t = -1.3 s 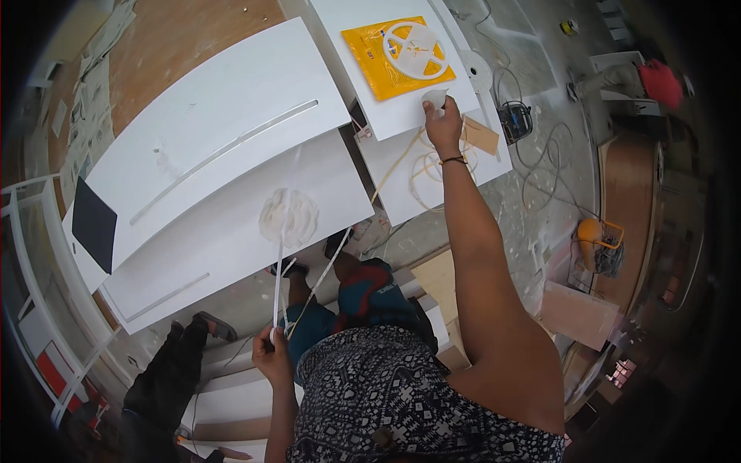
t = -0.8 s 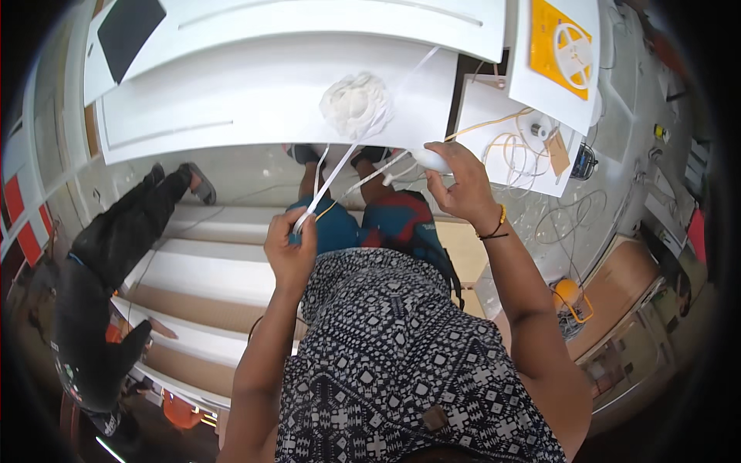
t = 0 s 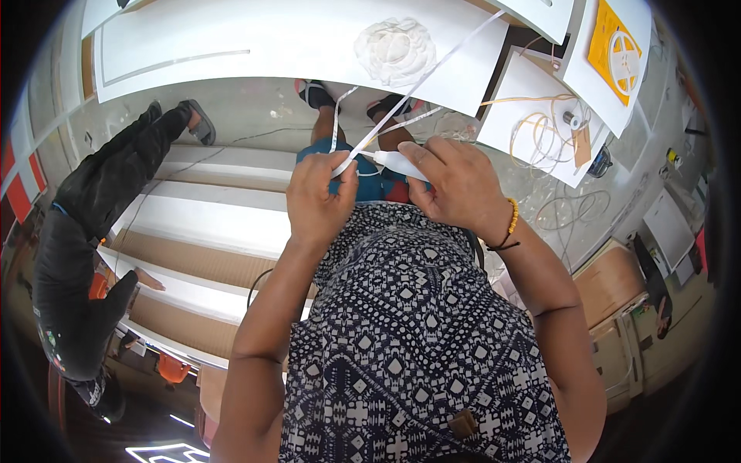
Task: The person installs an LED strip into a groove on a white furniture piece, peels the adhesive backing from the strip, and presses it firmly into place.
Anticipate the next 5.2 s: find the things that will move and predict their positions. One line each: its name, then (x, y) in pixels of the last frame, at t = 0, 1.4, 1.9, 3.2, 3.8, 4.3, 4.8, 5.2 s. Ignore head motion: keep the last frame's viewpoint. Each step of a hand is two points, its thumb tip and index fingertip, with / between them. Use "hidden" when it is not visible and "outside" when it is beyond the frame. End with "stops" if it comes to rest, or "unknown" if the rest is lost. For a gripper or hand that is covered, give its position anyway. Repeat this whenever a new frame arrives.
small white glue bottle: (401, 163) (396, 161) (401, 156) (434, 120) (447, 108) (456, 101) (468, 89) (475, 83)
long yellow and white LED strip: (365, 142) (365, 142) (365, 142) (362, 137) (363, 130) (359, 132) (361, 128) (363, 125)
left hand: (350, 165)/(345, 156) (346, 167)/(344, 159) (347, 167)/(343, 159) (339, 170)/(334, 162) (334, 171)/(328, 162) (330, 173)/(323, 166) stops
right hand: (420, 180)/(411, 150) (420, 176)/(408, 147) (425, 172)/(415, 142) (452, 140)/(449, 112) (463, 127)/(462, 104) (468, 117)/(468, 93) (475, 106)/(477, 83) (482, 98)/(484, 76)

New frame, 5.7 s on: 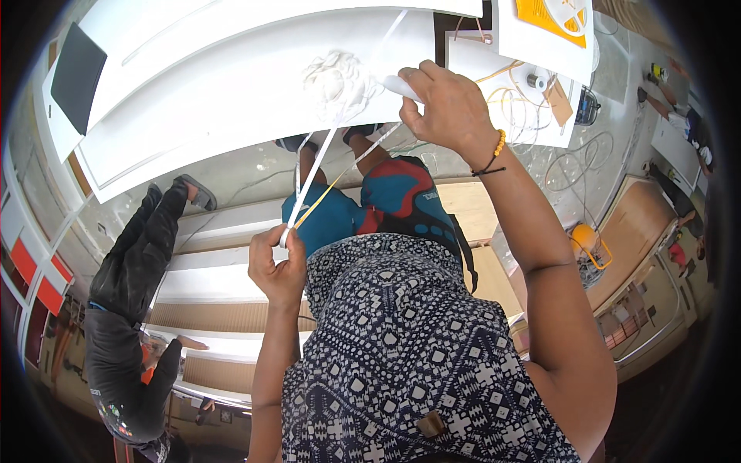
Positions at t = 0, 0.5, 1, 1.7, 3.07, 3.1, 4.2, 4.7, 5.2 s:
small white glue bottle: (402, 87) (408, 77) (412, 65) (419, 50) (430, 27) (430, 27) (580, 38) (624, 56) (636, 62)
long yellow and white LED strip: (309, 181) (309, 180) (310, 178) (310, 174) (309, 174) (309, 174) (287, 113) (325, 113) (321, 92)
left hand: (291, 232)/(284, 230) (290, 233)/(283, 231) (289, 232)/(283, 231) (287, 233)/(281, 231) (286, 234)/(280, 234) (285, 234)/(280, 233) (260, 144)/(260, 146) (297, 138)/(297, 139) (288, 116)/(288, 116)
right hand: (413, 100)/(411, 80) (419, 91)/(417, 72) (423, 78)/(422, 60) (426, 65)/(427, 49) (438, 42)/(442, 28) (438, 42)/(443, 28) (565, 36)/(573, 42) (603, 55)/(608, 63) (617, 57)/(619, 64)

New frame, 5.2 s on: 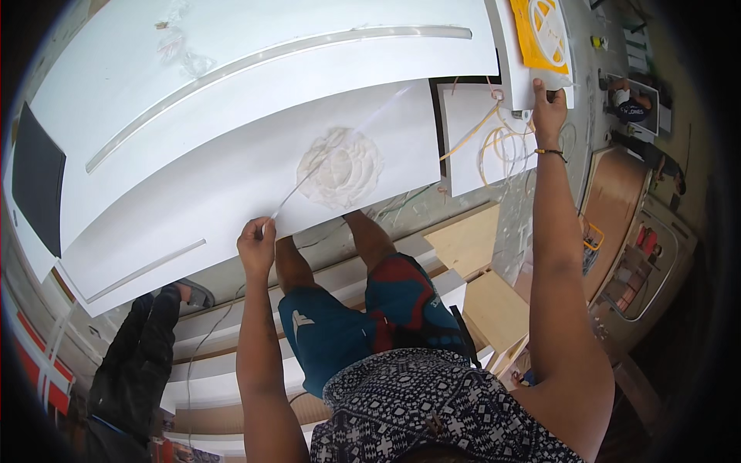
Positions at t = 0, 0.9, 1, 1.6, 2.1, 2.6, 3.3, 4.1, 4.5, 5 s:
small white glue bottle: (552, 84) (559, 77) (566, 79) (572, 77) (564, 67) stops
long yellow and white LED strip: (292, 194) (244, 187) (236, 186) (244, 157) (235, 148) (237, 135) (223, 133) (220, 124) (222, 126) (226, 126)
left hand: (268, 221)/(269, 222) (199, 164)/(202, 161) (197, 159)/(201, 153) (198, 139)/(195, 132) (191, 126)/(198, 131) (188, 123)/(193, 113) (174, 123)/(175, 113) (176, 127)/(172, 117) (172, 131)/(171, 116) (154, 164)/(166, 127)
right hand: (537, 78)/(540, 82) (546, 75)/(551, 75) (550, 75)/(556, 75) (556, 79)/(564, 84) (552, 121)/(564, 120) (457, 135)/(466, 113) (392, 158)/(403, 130) (366, 171)/(375, 141) (365, 170)/(375, 140) (278, 126)/(268, 106)

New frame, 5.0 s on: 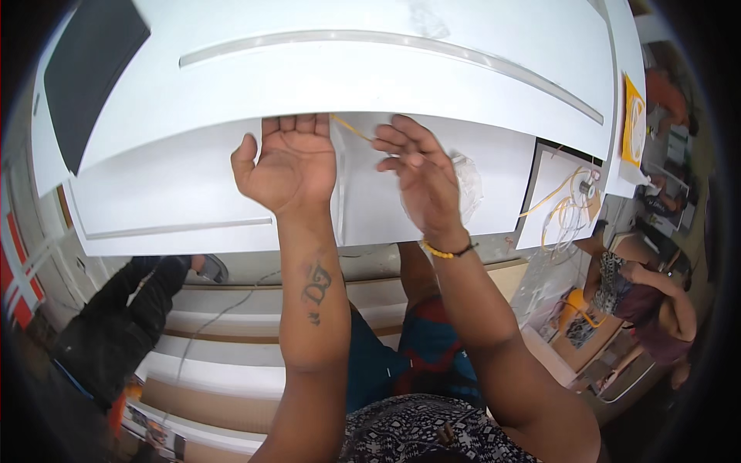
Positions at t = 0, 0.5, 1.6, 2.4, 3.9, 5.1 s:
long yellow and white LED strip: (353, 130) (341, 137) (397, 132) (425, 133) (413, 127) (348, 145)
left hand: (246, 137)/(271, 97) (235, 134)/(275, 93) (227, 132)/(267, 93) (215, 135)/(258, 95) (223, 135)/(265, 96) (252, 121)/(290, 92)
right hand: (412, 155)/(399, 125) (395, 131)/(381, 111) (514, 136)/(507, 126) (572, 153)/(565, 141) (584, 158)/(570, 132) (477, 132)/(409, 84)

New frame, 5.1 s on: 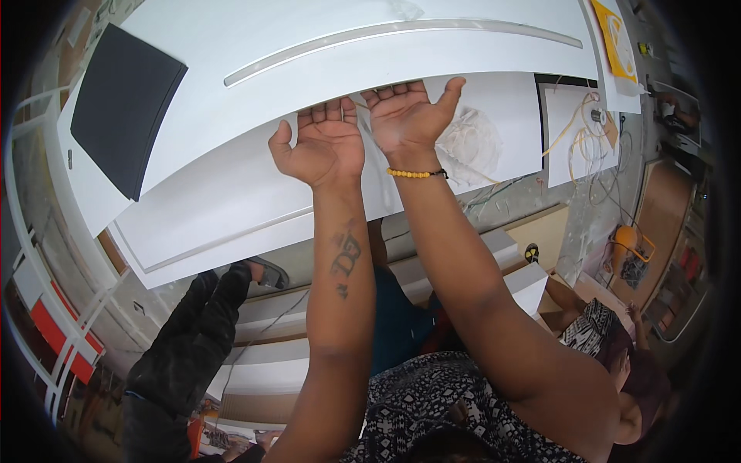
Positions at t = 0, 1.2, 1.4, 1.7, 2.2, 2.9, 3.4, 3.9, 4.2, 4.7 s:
long yellow and white LED strip: (365, 122) (347, 182) (330, 197) (342, 239) (361, 268) (355, 295) (415, 224) (437, 232) (453, 206) (437, 241)
left hand: (281, 122)/(305, 92) (322, 184)/(322, 189) (323, 234)/(321, 240) (314, 290)/(310, 293) (305, 336)/(301, 336) (282, 370)/(269, 353) (441, 271)/(439, 257) (441, 229)/(438, 231) (458, 209)/(455, 208) (416, 222)/(412, 226)
right hand: (468, 83)/(400, 59) (433, 59)/(369, 59) (414, 64)/(365, 67) (344, 164)/(355, 150) (382, 199)/(390, 188) (381, 236)/(383, 234) (430, 220)/(429, 214) (487, 249)/(488, 238) (528, 218)/(525, 214) (513, 266)/(512, 263)

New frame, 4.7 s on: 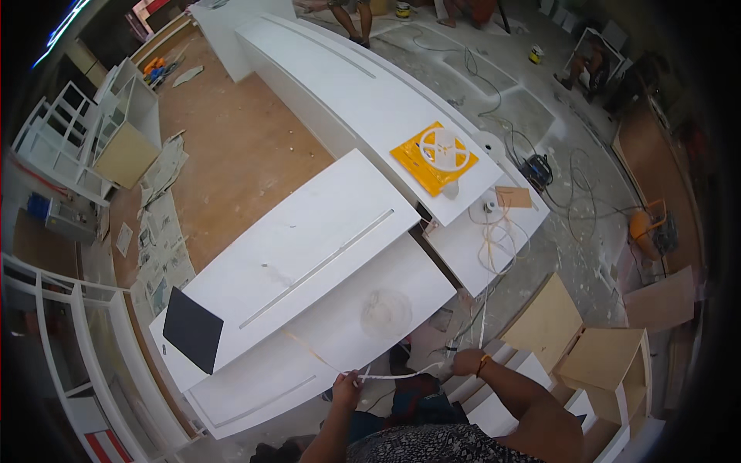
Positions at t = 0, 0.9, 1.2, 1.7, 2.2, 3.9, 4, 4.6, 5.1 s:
long yellow and white LED strip: (376, 377) (284, 402) (267, 376) (322, 412) (326, 378) (322, 407) (323, 407) (323, 399) (324, 377)
left hand: (355, 371)/(355, 374) (274, 383)/(273, 388) (272, 390)/(274, 393) (309, 400)/(313, 400) (348, 389)/(348, 388) (319, 427)/(315, 420) (319, 424)/(317, 418) (323, 422)/(324, 422) (345, 402)/(344, 400)
right hand: (454, 370)/(459, 367) (337, 418)/(343, 413) (342, 396)/(347, 388) (335, 369)/(334, 355) (297, 330)/(303, 321) (320, 422)/(327, 425) (323, 424)/(330, 426) (326, 389)/(328, 379) (290, 326)/(298, 319)

